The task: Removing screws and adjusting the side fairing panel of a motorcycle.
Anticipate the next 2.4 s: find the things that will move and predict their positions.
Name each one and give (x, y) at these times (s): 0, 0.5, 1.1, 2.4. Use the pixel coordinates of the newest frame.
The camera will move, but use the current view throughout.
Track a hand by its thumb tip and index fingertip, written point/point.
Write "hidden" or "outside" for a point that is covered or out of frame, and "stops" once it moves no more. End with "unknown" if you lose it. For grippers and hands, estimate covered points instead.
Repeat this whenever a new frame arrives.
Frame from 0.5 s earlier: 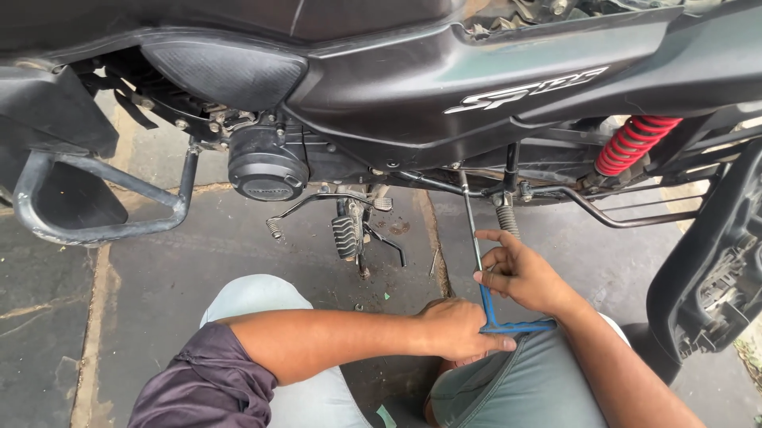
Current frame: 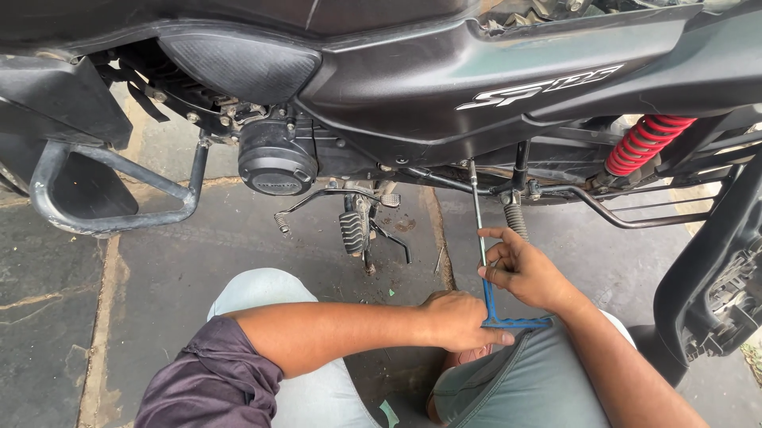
left hand: (510, 345)/(470, 348) (512, 341)/(474, 347) (512, 312)/(489, 325) (507, 310)/(483, 323)
right hand: (483, 275)/(480, 234) (482, 273)/(479, 237) (487, 274)/(484, 245) (482, 292)/(478, 240)

